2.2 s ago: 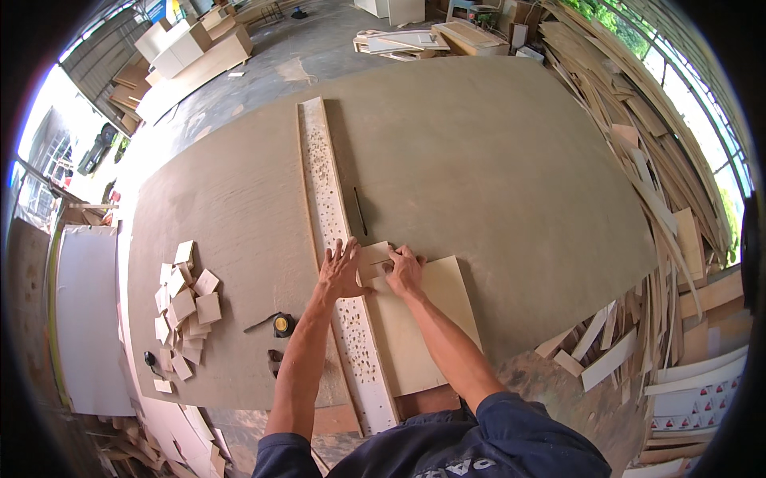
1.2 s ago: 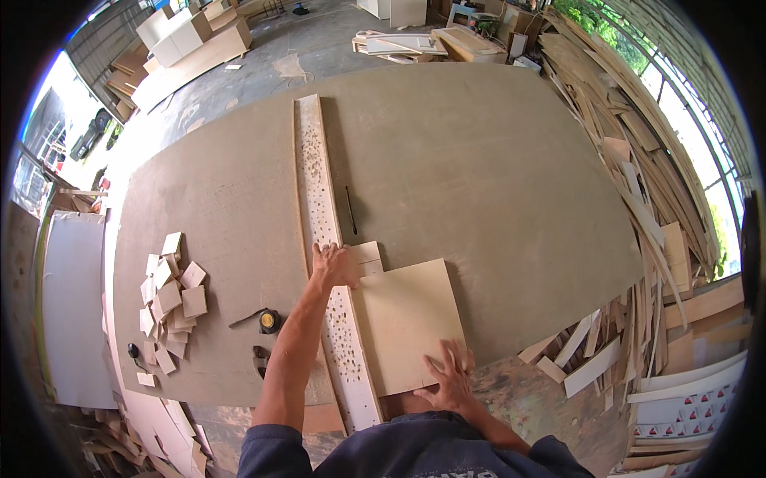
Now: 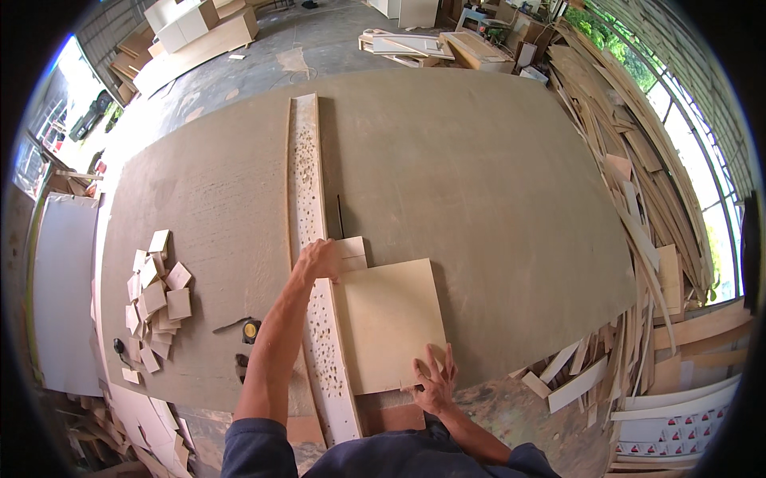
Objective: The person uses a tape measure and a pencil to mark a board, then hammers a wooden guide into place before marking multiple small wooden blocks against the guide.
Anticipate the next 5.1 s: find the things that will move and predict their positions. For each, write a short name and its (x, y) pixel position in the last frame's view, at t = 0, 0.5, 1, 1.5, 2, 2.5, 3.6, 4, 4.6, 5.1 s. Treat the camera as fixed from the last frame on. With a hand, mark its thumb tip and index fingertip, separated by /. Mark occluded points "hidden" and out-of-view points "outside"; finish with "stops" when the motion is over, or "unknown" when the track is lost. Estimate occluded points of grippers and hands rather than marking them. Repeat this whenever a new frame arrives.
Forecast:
large square plywood board: (391, 325) (391, 316) (387, 306) (386, 305) (389, 303) (391, 314) (401, 341) (396, 347) stops
small plywood block: (347, 255) (348, 243) (345, 237) (348, 234) (351, 236) (348, 254) (356, 307) (362, 378) (433, 353) (540, 301)
left hand: (336, 284)/(330, 257) (336, 271)/(331, 252) (333, 265)/(325, 238) (333, 265)/(327, 232) (334, 261)/(327, 240) (332, 272)/(328, 254) (327, 327)/(329, 324) (337, 401)/(336, 404) (374, 395)/(370, 382) (342, 390)/(339, 380)
right hand: (405, 391)/(413, 364) (404, 381)/(412, 353) (401, 374)/(410, 346) (400, 370)/(409, 343) (401, 369)/(408, 341) (401, 379)/(409, 353) (412, 391)/(424, 369) (394, 383)/(384, 362) (456, 365)/(448, 358) (500, 358)/(497, 354)

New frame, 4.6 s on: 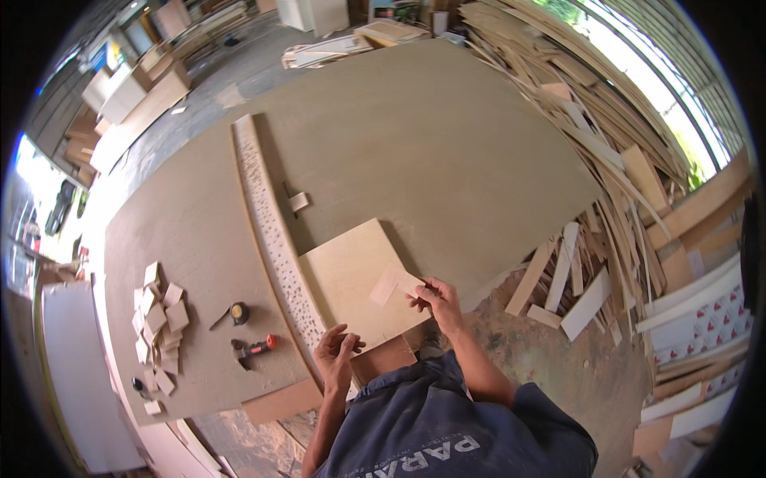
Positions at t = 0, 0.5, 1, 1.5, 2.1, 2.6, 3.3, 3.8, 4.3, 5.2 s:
small plywood block: (394, 283) (487, 211) stops
small plywood block: (177, 315) (177, 315) (177, 315) (177, 315) (174, 321) (295, 310) (317, 268) (331, 272) (319, 252) (307, 241)
left hand: (350, 336)/(346, 327) (325, 345)/(321, 337) (236, 356)/(232, 353) (194, 358)/(188, 363) (193, 321)/(173, 327) (320, 334)/(281, 311) (336, 297)/(301, 273) (346, 304)/(316, 279) (326, 279)/(292, 246) (283, 274)/(275, 265)
right hand: (418, 287)/(411, 284) (473, 280)/(470, 278) (452, 299)/(451, 296) (475, 303)/(476, 304) (473, 299)/(476, 297) (319, 304)/(321, 297) (344, 267)/(343, 261) (389, 239)/(391, 245) (338, 248)/(339, 242) (320, 245)/(329, 243)

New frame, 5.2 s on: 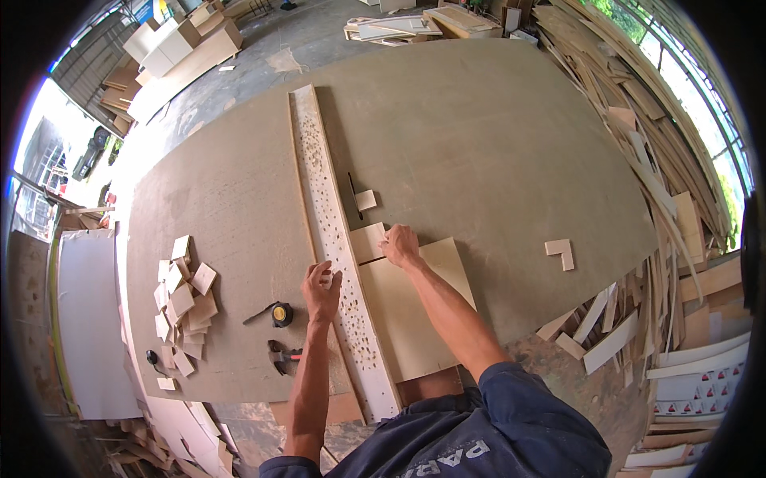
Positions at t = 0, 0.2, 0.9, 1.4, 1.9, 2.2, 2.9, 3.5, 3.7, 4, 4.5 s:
large square plywood board: (419, 311) (419, 311) (419, 311) (419, 311) (425, 308) (421, 308) (422, 306) (417, 291) (416, 287) (414, 281) (412, 274)
small plywood block: (369, 243) (372, 244) (371, 246) (379, 241) (374, 245) (370, 246) (372, 243) (368, 227) (367, 222) (366, 215) (364, 210)
left hand: (337, 276)/(329, 264) (337, 269)/(330, 256) (362, 278)/(353, 234) (364, 274)/(355, 240) (363, 277)/(353, 241) (358, 278)/(348, 239) (362, 278)/(350, 239) (359, 261)/(352, 240) (357, 256)/(353, 237) (357, 248)/(351, 233) (356, 239)/(346, 221)
right hand: (380, 247)/(390, 247) (383, 246)/(391, 246) (388, 249)/(390, 245) (391, 251)/(392, 244) (432, 377)/(437, 342) (431, 377)/(437, 345) (433, 372)/(440, 343) (428, 358)/(437, 326) (427, 353)/(436, 320) unknown

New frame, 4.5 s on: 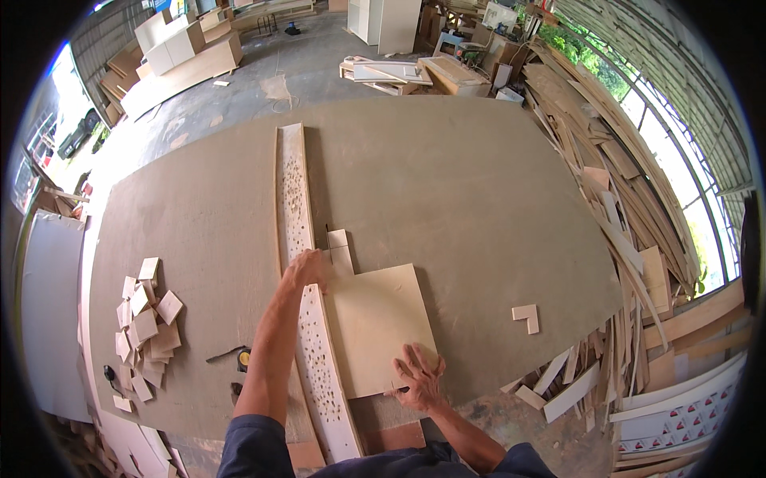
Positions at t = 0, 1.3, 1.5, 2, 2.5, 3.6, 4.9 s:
large square plywood board: (379, 331) (390, 370) (390, 370) (390, 370) (390, 370) (391, 366) (388, 363)
small plywood block: (337, 263) (362, 319) (357, 294) (339, 297) stops
left hand: (326, 291)/(318, 272) (359, 342)/(358, 338) (359, 340)/(355, 330) (317, 337)/(312, 328) (333, 334)/(323, 279) (334, 333)/(326, 291) (332, 330)/(321, 286)
right hand: (387, 394)/(396, 363) (374, 331)/(372, 333) (369, 299)/(372, 302) (352, 298)/(357, 291) (356, 303)/(356, 290) (400, 430)/(405, 403) (397, 425)/(403, 399)

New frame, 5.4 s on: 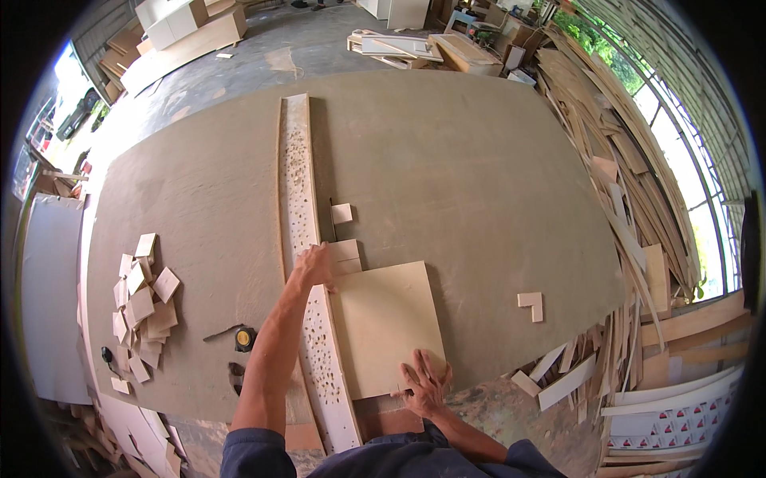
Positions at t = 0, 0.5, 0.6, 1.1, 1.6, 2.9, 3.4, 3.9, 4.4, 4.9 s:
large square plywood board: (387, 329) (385, 316) (384, 314) (383, 310) (384, 328) (390, 349) stops
small plywood block: (343, 257) (342, 244) (340, 242) (341, 239) (338, 267) (494, 282) (528, 272) stops
small plywood block: (141, 304) (141, 304) (141, 304) (141, 304) (141, 304) (141, 304) (141, 304) (141, 304) (147, 298) (160, 291)
left hand: (331, 292)/(322, 252) (328, 278)/(320, 245) (325, 277)/(317, 244) (326, 270)/(317, 239) (326, 291)/(322, 264) (373, 354)/(369, 345) (191, 344)/(193, 347) (168, 305)/(144, 310) (157, 307)/(136, 303) (171, 296)/(158, 296)
right hand: (393, 394)/(402, 367) (389, 382)/(398, 354) (388, 380)/(397, 352) (388, 375)/(396, 347) (390, 393)/(398, 366) (506, 298)/(498, 302) (485, 335)/(479, 335) (475, 337)/(474, 338) (458, 342)/(456, 342) (460, 346)/(459, 348)

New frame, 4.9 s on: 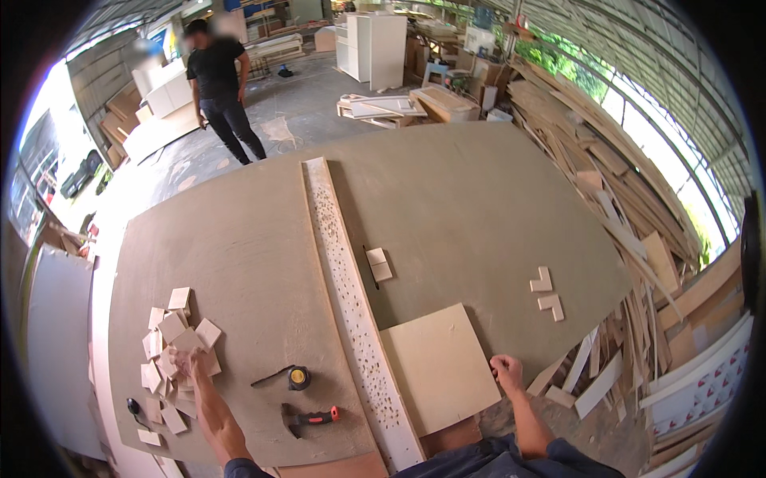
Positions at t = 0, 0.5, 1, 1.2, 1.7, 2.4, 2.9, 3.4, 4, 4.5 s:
large square plywood board: (439, 368) (439, 368) (439, 368) (439, 368) (439, 368) (439, 368) (439, 368) (435, 368) (434, 365) (427, 350)
small plywood block: (189, 344) (216, 322) (390, 325) (388, 309) (380, 312) (381, 311) (379, 314) (382, 313) (382, 308) (378, 293)
left hand: (199, 351)/(184, 352) (208, 342)/(201, 335) (362, 321)/(359, 315) (353, 314)/(347, 308) (328, 345)/(324, 341) (377, 348)/(363, 299) (372, 344)/(364, 321) (374, 348)/(358, 307) (376, 342)/(358, 304) (370, 328)/(355, 294)
right hand: (493, 360)/(492, 362) (471, 335)/(470, 333) (400, 321)/(396, 316) (400, 309)/(400, 303) (390, 311)/(393, 313) (391, 320)/(391, 311) (400, 336)/(400, 316) (453, 431)/(457, 396) (451, 423)/(454, 396) (445, 409)/(448, 383)

